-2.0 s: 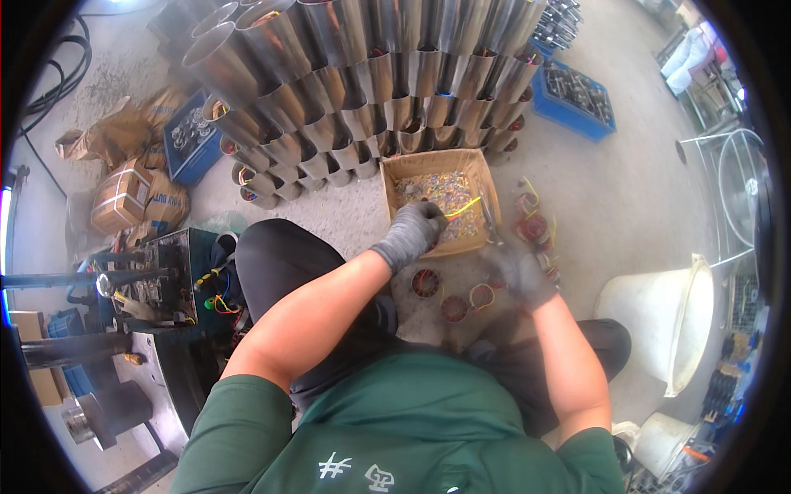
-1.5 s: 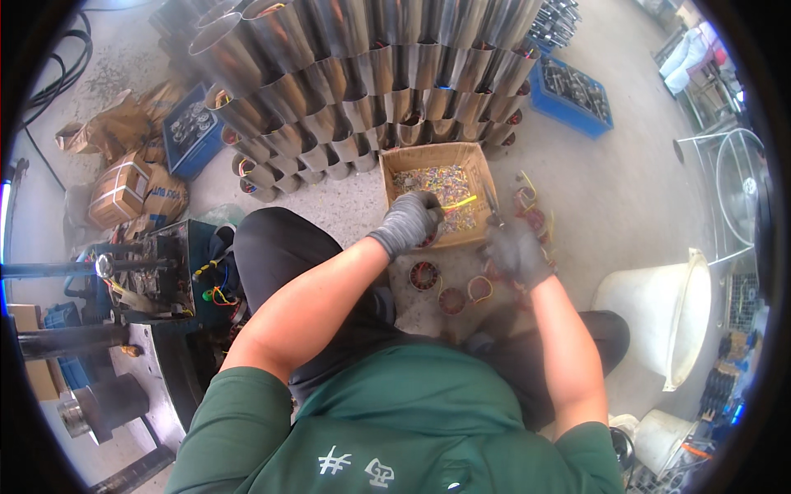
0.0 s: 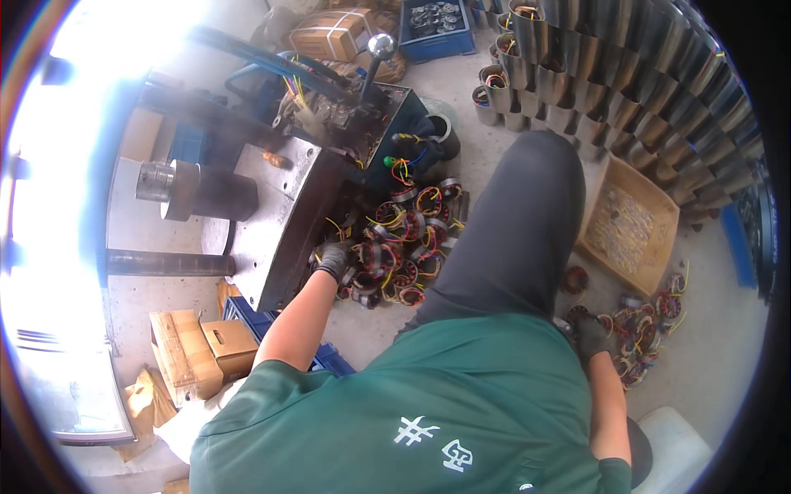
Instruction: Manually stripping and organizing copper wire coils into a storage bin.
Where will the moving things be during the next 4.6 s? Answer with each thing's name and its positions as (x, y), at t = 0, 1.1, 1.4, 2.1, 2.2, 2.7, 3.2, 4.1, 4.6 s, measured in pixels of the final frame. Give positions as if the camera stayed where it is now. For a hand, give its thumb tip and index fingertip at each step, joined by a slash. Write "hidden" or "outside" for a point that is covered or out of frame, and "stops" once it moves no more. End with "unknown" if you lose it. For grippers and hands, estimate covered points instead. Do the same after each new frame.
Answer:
metal scissors with black handles: (564, 326) (705, 325) (683, 320) (641, 309) (645, 306) (663, 292) (670, 285) (660, 290) (663, 284)
copper stator coil with colored leads: hidden (693, 310) (669, 297) (661, 276) (655, 273) (648, 284) (650, 294) (646, 246) (643, 247)
left hand: (350, 237)/(350, 240) (665, 289)/(676, 271) (647, 296)/(654, 276) (658, 277)/(656, 278) (656, 267)/(653, 269) (642, 281)/(640, 281) (643, 285)/(641, 284) (650, 245)/(647, 246) (647, 244)/(644, 242)
right hand: (574, 328)/(575, 319) (692, 315)/(688, 302) (672, 300)/(669, 295) (652, 285)/(648, 281) (662, 282)/(656, 277) (651, 283)/(662, 278) (650, 286)/(657, 275) (652, 287)/(656, 279) (654, 280)/(655, 279)

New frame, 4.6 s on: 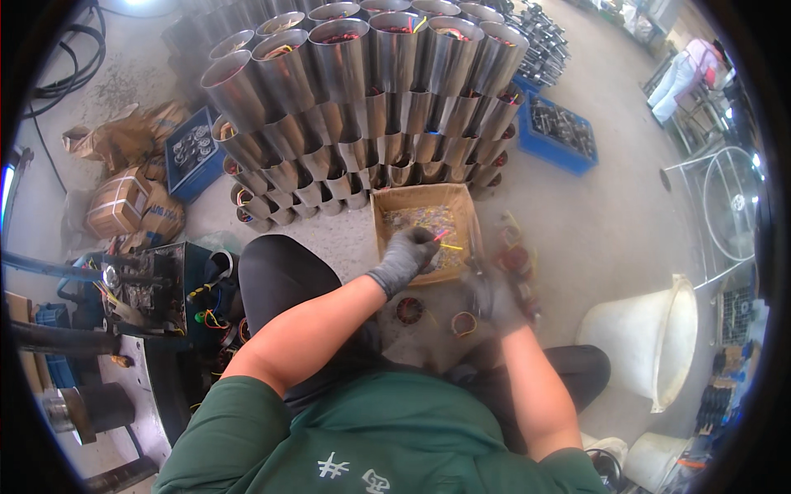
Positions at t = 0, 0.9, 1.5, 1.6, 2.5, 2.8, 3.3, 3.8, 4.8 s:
metal scissors with black handles: (475, 263) (521, 245) (573, 251) (579, 256) (555, 257) (551, 264) (546, 262) (503, 281) (509, 264)
copper stator coil with colored leads: (425, 258) (384, 211) (207, 335) (226, 339) hidden hidden hidden hidden hidden
copper stator coil with colored leads: (409, 310) (409, 310) (409, 310) (409, 310) (382, 299) (402, 296) (469, 286) (473, 261) (474, 259)
left hand: (438, 244)/(435, 244) (374, 187)/(377, 183) (202, 327)/(201, 322) (212, 339)/(211, 333) (391, 300)/(390, 297) (398, 321)/(399, 313) (459, 293)/(474, 282) (467, 268)/(472, 242) (451, 245)/(450, 242)
right hand: (462, 269)/(465, 265) (509, 252)/(511, 240) (568, 251)/(557, 236) (571, 256)/(560, 236) (539, 263)/(539, 249) (540, 264)/(545, 257) (546, 248)/(542, 243) (482, 268)/(487, 256) (486, 256)/(492, 255)

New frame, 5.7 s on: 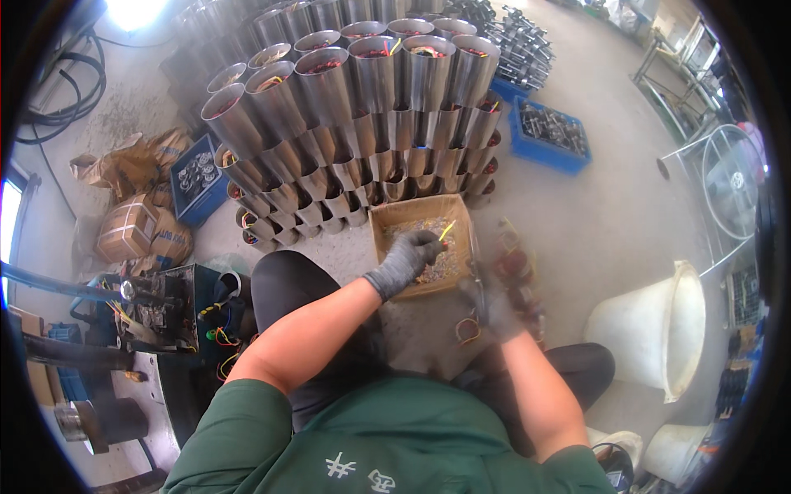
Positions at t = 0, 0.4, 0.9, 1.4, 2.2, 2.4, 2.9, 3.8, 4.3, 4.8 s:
metal scissors with black handles: (476, 274) (464, 283) (467, 269) (458, 267) (459, 268) (473, 265) (539, 280) hidden hidden hidden
copper stator coil with colored leads: (433, 257) (436, 273) (429, 268) (432, 290) (432, 285) (421, 291) (316, 187) (260, 361) hidden hidden
left hand: (444, 246)/(443, 252) (447, 251)/(444, 257) (435, 245)/(439, 243) (446, 259)/(449, 262) (438, 268)/(445, 265) (430, 267)/(436, 260) (269, 198)/(285, 184) (262, 354)/(260, 347) (229, 306)/(224, 298) (419, 213)/(419, 209)
right hand: (464, 276)/(467, 265) (445, 290)/(447, 272) (459, 279)/(458, 272) (452, 278)/(449, 267) (460, 270)/(454, 271) (469, 271)/(469, 267) (532, 278)/(536, 280) (503, 282)/(504, 282) (494, 294)/(496, 293) (506, 263)/(503, 265)

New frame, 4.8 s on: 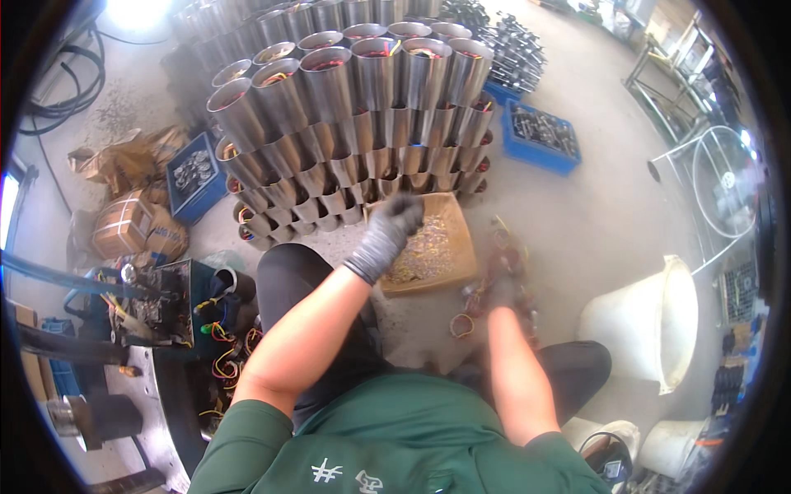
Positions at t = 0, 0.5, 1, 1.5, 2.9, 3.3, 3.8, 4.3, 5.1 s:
metal scissors with black handles: hidden (521, 242) (513, 248) (529, 248) (468, 264) (477, 266) (462, 269) (506, 251) (519, 274)
copper stator coil with colored leads: hidden (483, 250) (480, 261) (501, 270) (428, 275) (425, 270) (424, 277) (322, 181) (237, 370)
left hand: (423, 207)/(423, 204) (474, 260)/(468, 238) (474, 283)/(477, 254) (438, 248)/(441, 242) (448, 256)/(447, 261) (443, 247)/(439, 256) (441, 263)/(436, 265) (311, 180)/(320, 187) (219, 348)/(214, 335)
right hand: (506, 263)/(502, 265) (504, 241)/(497, 241) (495, 244)/(487, 241) (522, 258)/(506, 248) (466, 287)/(465, 272) (479, 273)/(474, 266) (469, 270)/(464, 269) (496, 266)/(490, 261) (512, 275)/(506, 270)

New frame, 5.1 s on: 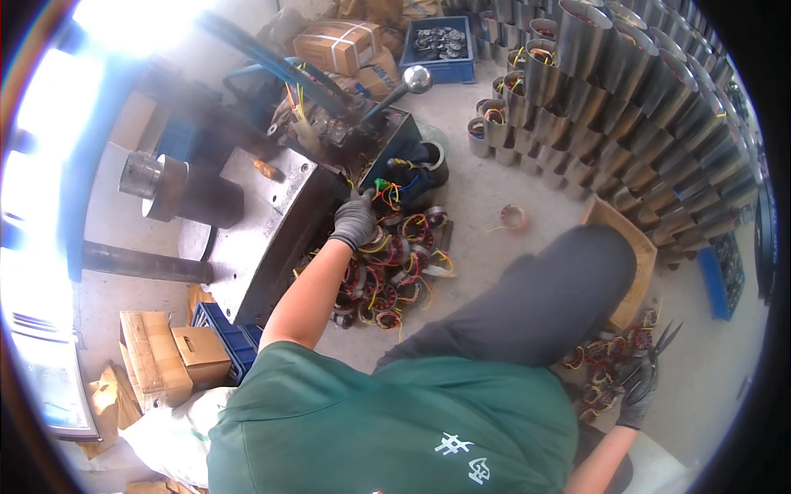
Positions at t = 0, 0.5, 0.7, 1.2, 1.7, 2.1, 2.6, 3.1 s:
metal scissors with black handles: (651, 358) (641, 366) (631, 369) hidden hidden hidden hidden hidden
copper stator coil with colored leads: (513, 219) (513, 220) (506, 221) (446, 298) hidden hidden hidden hidden
left hand: (369, 209)/(372, 194) (513, 244)/(518, 235) (504, 243)/(506, 237) (439, 312)/(446, 305) (399, 251)/(403, 253) (561, 138)/(564, 133) (601, 316)/(609, 311) (598, 315)/(596, 305)
right hand: (648, 355)/(646, 345) (634, 370)/(636, 363) (616, 369)/(621, 357) (610, 356)/(613, 350) (567, 334)/(574, 329) (551, 337)/(559, 336) (554, 356)/(559, 351) (582, 338)/(582, 339)

